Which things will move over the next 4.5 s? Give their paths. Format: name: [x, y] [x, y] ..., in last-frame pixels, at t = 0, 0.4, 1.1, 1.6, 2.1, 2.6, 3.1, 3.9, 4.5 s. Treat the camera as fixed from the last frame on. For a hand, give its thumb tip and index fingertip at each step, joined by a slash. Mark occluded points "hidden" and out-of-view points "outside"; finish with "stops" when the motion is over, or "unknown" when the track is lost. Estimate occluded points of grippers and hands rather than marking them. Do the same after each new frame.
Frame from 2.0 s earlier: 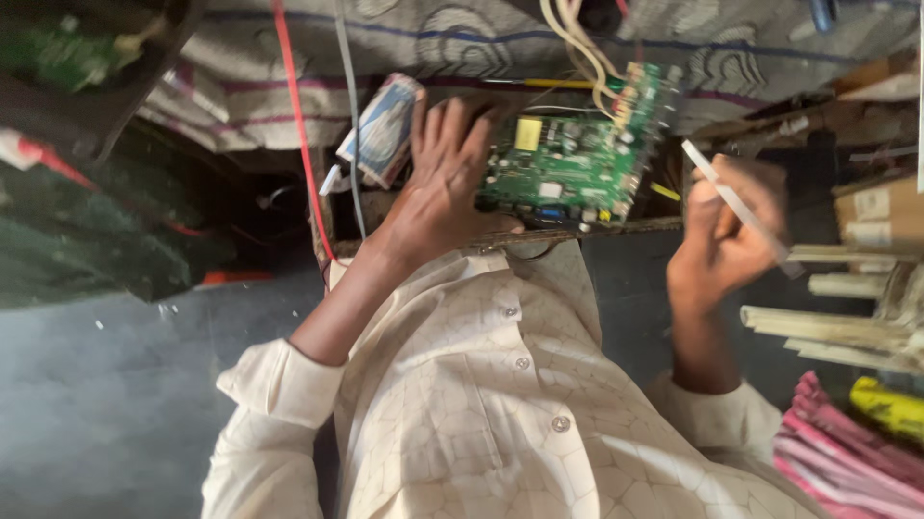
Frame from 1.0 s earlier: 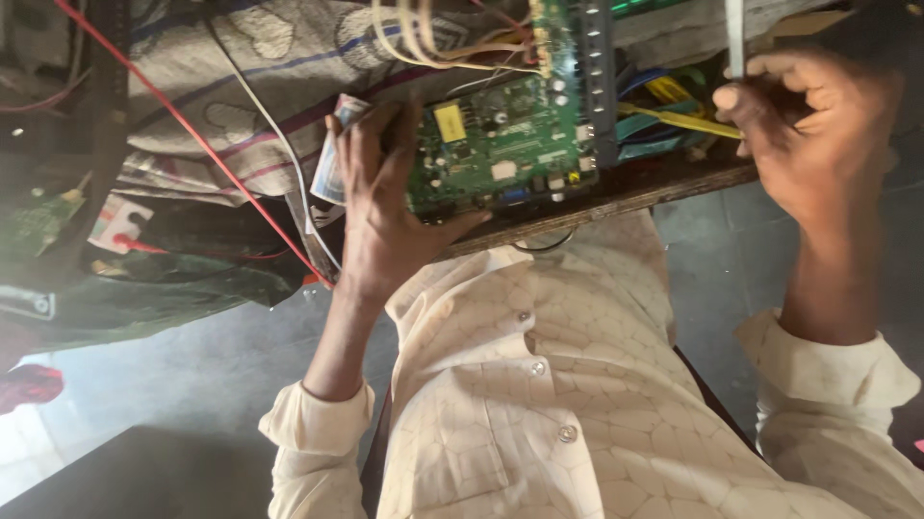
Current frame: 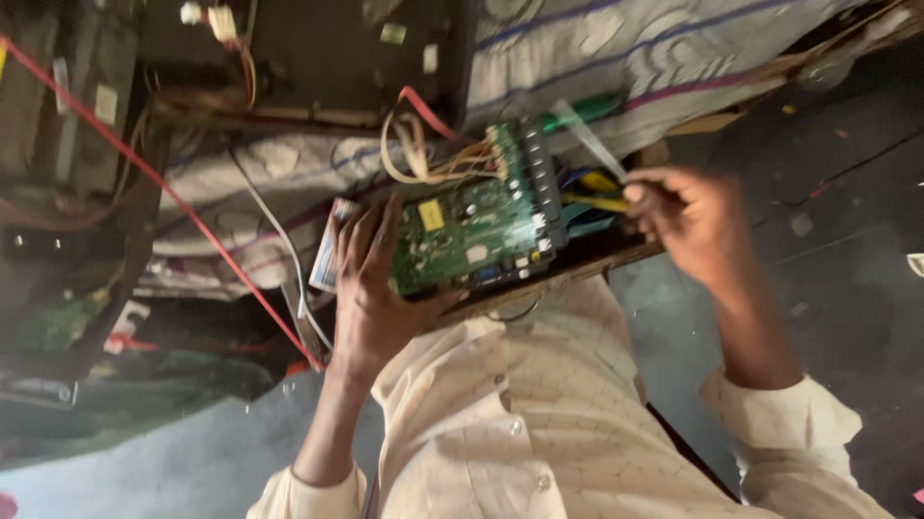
metal tweezers: [595, 146] [586, 183] [561, 182] [561, 182] hidden hidden hidden hidden hidden
small round yellow flux tin: hidden hidden hidden [721, 60] [547, 245] [549, 254] [547, 250] [540, 249] [537, 247]
left hand: [460, 292]/[395, 196] [459, 296]/[405, 199] [521, 322]/[511, 282] [575, 260]/[576, 207] [532, 274]/[535, 217] [530, 273]/[542, 236] [531, 270]/[542, 226] [528, 272]/[532, 214] [525, 273]/[526, 217]

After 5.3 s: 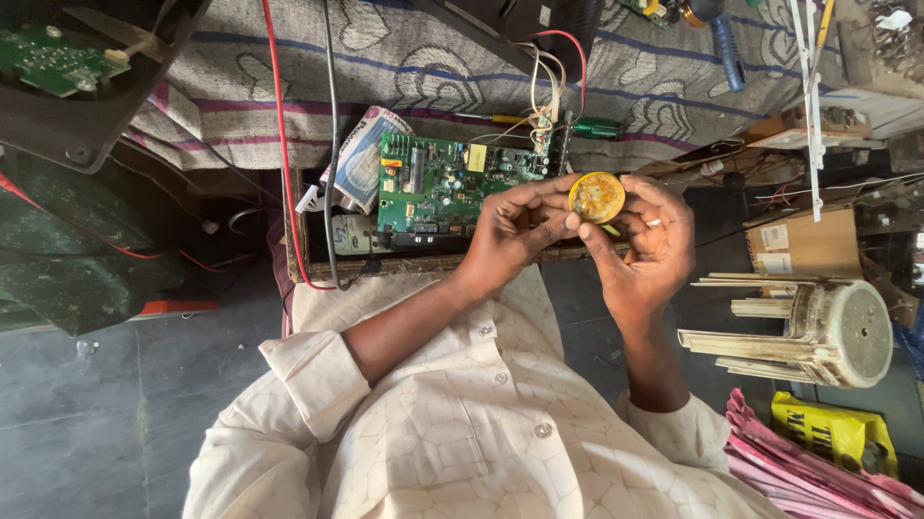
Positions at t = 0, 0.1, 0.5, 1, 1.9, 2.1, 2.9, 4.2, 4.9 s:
metal tweezers: hidden hidden hidden hidden hidden hidden hidden [639, 171] [654, 209]
small round yellow flux tin: [596, 199] [596, 199] [596, 198] [595, 197] [594, 195] [593, 194] [591, 193] [567, 193] [569, 192]
left hand: [571, 225]/[579, 176] [571, 224]/[579, 176] [569, 221]/[578, 175] [567, 223]/[576, 174] [567, 222]/[578, 174] [567, 222]/[577, 174] [565, 224]/[570, 165] [553, 223]/[559, 165] [554, 221]/[559, 159]
right hand: [583, 224]/[641, 183] [583, 224]/[640, 182] [584, 223]/[633, 185] [583, 222]/[631, 183] [584, 223]/[631, 187] [584, 224]/[634, 185] [583, 223]/[633, 185] [625, 205]/[632, 190] [617, 203]/[651, 177]

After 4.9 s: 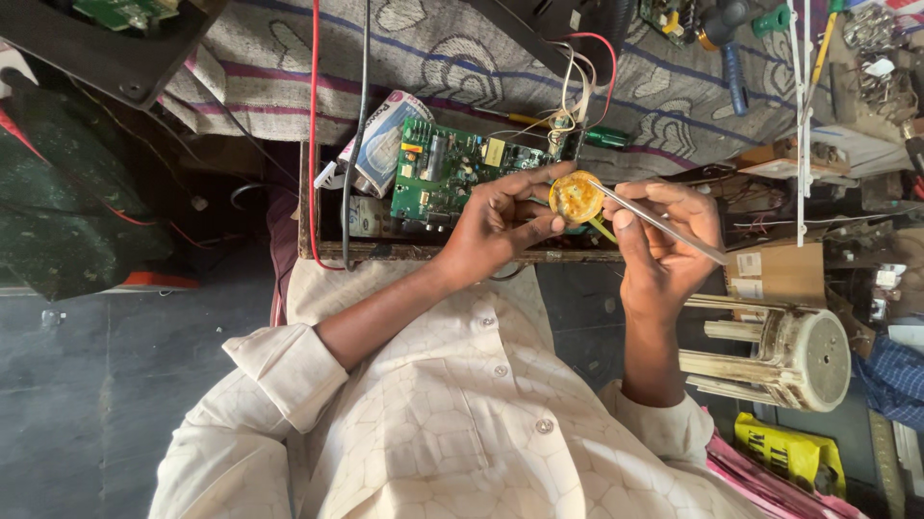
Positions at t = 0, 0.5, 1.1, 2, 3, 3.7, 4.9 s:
metal tweezers: [657, 222] [637, 231] [629, 230] [648, 204] [647, 198] [638, 199] [655, 208]
small round yellow flux tin: [576, 198] [575, 196] [573, 197] [575, 196] [574, 195] [561, 201] [554, 201]
left hand: [558, 225]/[569, 164] [555, 225]/[568, 163] [556, 226]/[569, 165] [559, 226]/[568, 163] [559, 222]/[568, 162] [553, 214]/[563, 172] [549, 202]/[561, 198]
right hand: [623, 212]/[658, 190] [604, 215]/[625, 207] [598, 217]/[617, 207] [625, 204]/[642, 189] [631, 201]/[642, 185] [629, 203]/[631, 190] [637, 209]/[643, 195]

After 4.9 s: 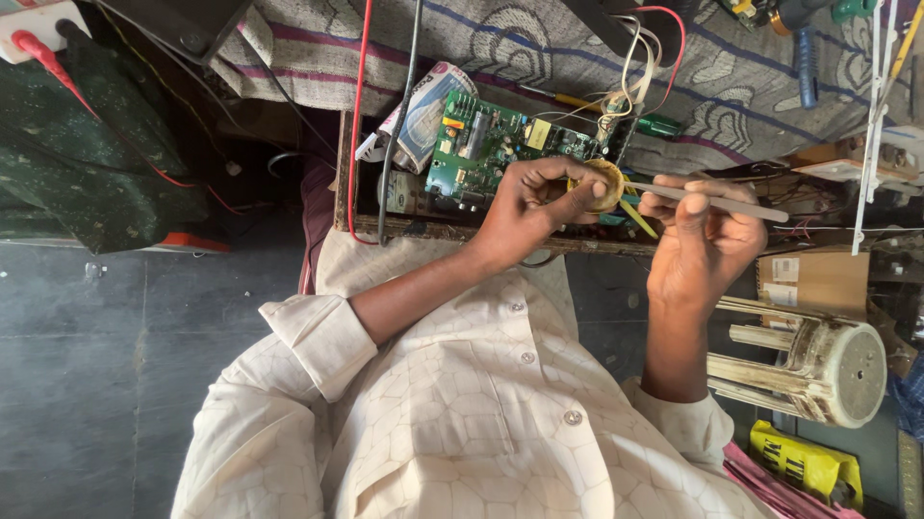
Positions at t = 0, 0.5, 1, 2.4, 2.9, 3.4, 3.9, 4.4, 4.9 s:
metal tweezers: [707, 200] [704, 198] [705, 197] [693, 210] [683, 212] [679, 211] [688, 208] [689, 195] [686, 195]
left hand: [593, 187]/[606, 184] [594, 182]/[611, 178] [590, 180]/[608, 177] [584, 205]/[606, 126] [581, 206]/[605, 130] [581, 205]/[603, 128] [581, 206]/[604, 133] [579, 202]/[606, 175] [600, 197]/[606, 188]
right hand: [689, 200]/[695, 186] [690, 196]/[692, 182] [691, 196]/[693, 184] [666, 204]/[687, 192] [654, 203]/[671, 192] [653, 202]/[669, 192] [662, 201]/[680, 189] [675, 194]/[682, 180] [675, 194]/[681, 181]

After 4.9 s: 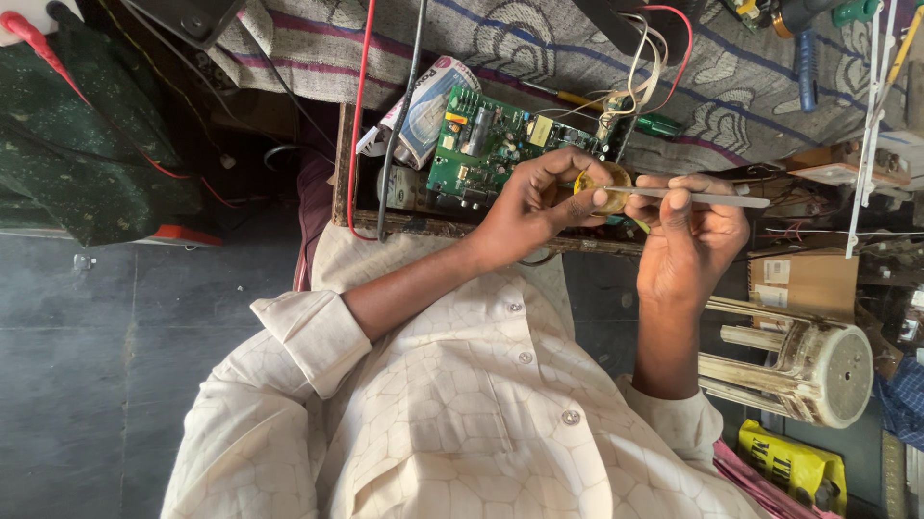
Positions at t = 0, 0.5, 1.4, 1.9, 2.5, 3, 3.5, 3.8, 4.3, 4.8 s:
metal tweezers: [686, 196] [695, 192] [686, 202] [694, 207] [693, 205] [694, 206] [702, 213] [707, 217] [703, 222] [684, 231]
left hand: [600, 196]/[606, 188] [594, 187]/[599, 187] [590, 179]/[603, 184] [588, 175]/[598, 185] [586, 175]/[611, 175] [585, 183]/[609, 176] [596, 223]/[623, 160] [598, 226]/[623, 158] stops
right hand: [675, 195]/[681, 182] [689, 192]/[690, 180] [660, 202]/[679, 186] [678, 207]/[694, 191] [679, 205]/[692, 190] [678, 206]/[694, 190] [681, 211]/[699, 190] [685, 216]/[701, 192] [672, 219]/[698, 199] [651, 223]/[681, 210]

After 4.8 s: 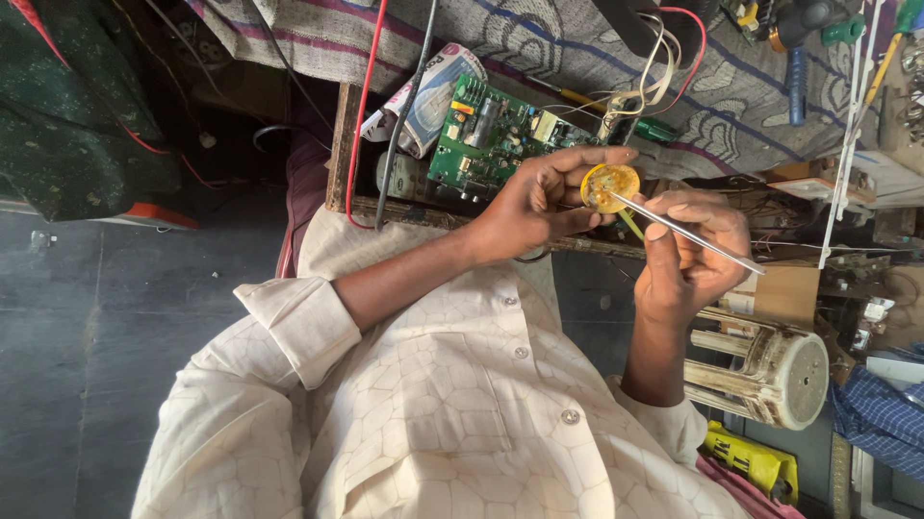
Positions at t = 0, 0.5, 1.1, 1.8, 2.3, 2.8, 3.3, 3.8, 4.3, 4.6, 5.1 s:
metal tweezers: [687, 234] [675, 228] [671, 227] stops
right hand: [655, 224]/[685, 213] [647, 215]/[673, 210] [643, 211]/[663, 210] [635, 217]/[651, 217] [641, 212]/[655, 210] stops

